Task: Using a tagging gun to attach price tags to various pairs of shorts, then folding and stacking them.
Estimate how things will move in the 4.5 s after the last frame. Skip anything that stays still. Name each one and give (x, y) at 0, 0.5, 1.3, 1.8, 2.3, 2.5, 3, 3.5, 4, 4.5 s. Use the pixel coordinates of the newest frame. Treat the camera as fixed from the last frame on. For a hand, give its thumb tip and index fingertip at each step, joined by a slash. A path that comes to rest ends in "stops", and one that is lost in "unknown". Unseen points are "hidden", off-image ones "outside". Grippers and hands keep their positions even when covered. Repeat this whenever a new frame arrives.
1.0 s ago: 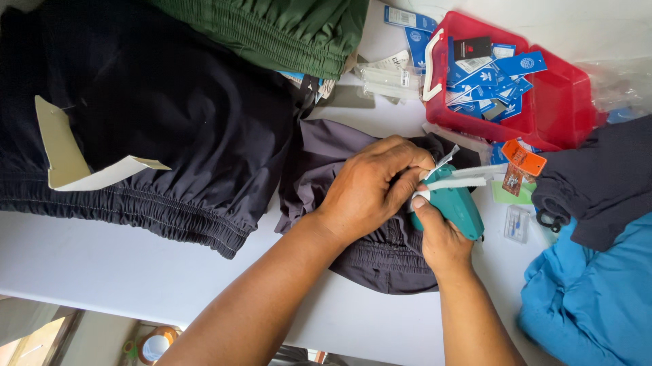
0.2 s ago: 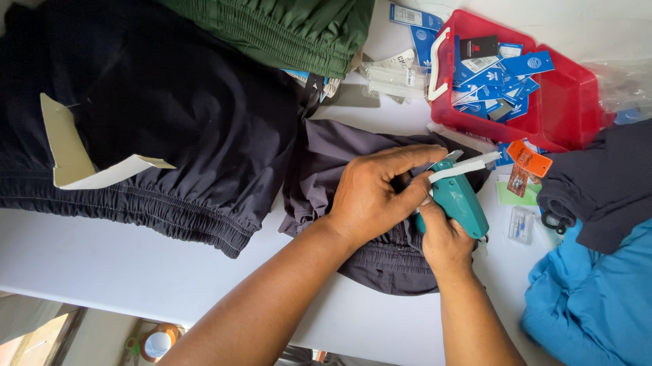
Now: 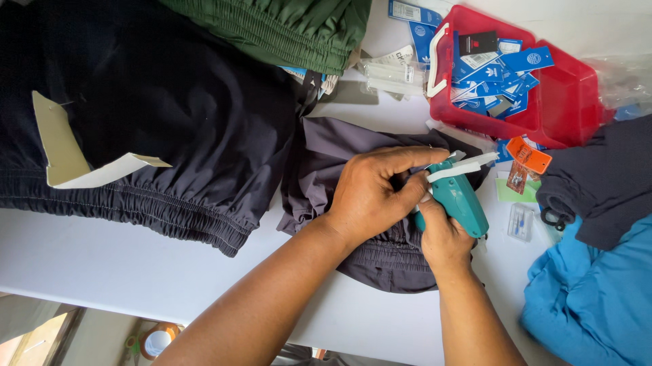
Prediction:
teal tagging gun: (457, 198) (455, 197) (454, 187) (482, 194) (548, 187) (537, 188) (530, 204) (509, 249) stops
purple-grey shorts: (375, 217) (375, 214) (381, 215) (385, 209) (385, 209) (385, 209) (385, 203) (379, 201) (374, 212) (368, 169)
white price tag: hidden hidden hidden (413, 159) (427, 169) (420, 176) (414, 174) (414, 174) (399, 162) (420, 102)
left hand: (425, 182)/(447, 156) (420, 187)/(445, 155) (413, 158)/(421, 142) (396, 153)/(402, 140) (412, 178)/(411, 164) (415, 191)/(414, 165) (353, 266)/(363, 222) (316, 245)/(277, 205) (338, 242)/(334, 218) (284, 188)/(292, 115)
right hand: (419, 198)/(424, 185) (425, 202)/(425, 196) (421, 197)/(421, 186) (454, 205)/(445, 198) (516, 193)/(528, 179) (504, 195)/(535, 180) (489, 210)/(524, 183) (442, 252)/(479, 237) (436, 246)/(441, 229) (431, 238)/(461, 200)

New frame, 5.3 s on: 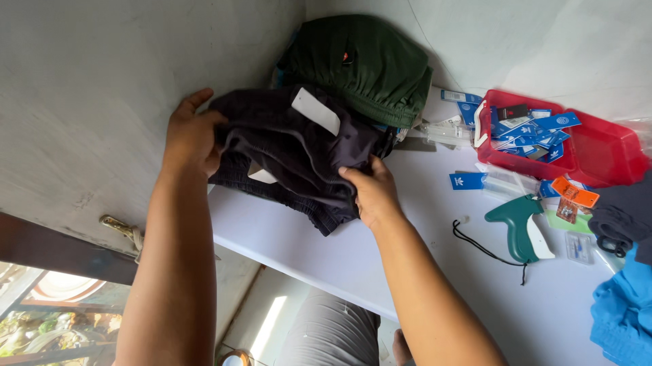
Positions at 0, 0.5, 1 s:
purple-grey shorts: (293, 142) (298, 141) (296, 129)
folded cream paper strip: (262, 175) (270, 185) (269, 174)
left hand: (223, 122)/(210, 99) (286, 195)/(246, 152) (283, 189)/(257, 149)
right hand: (339, 171)/(353, 159) (343, 170)/(351, 165) (360, 147)/(360, 145)

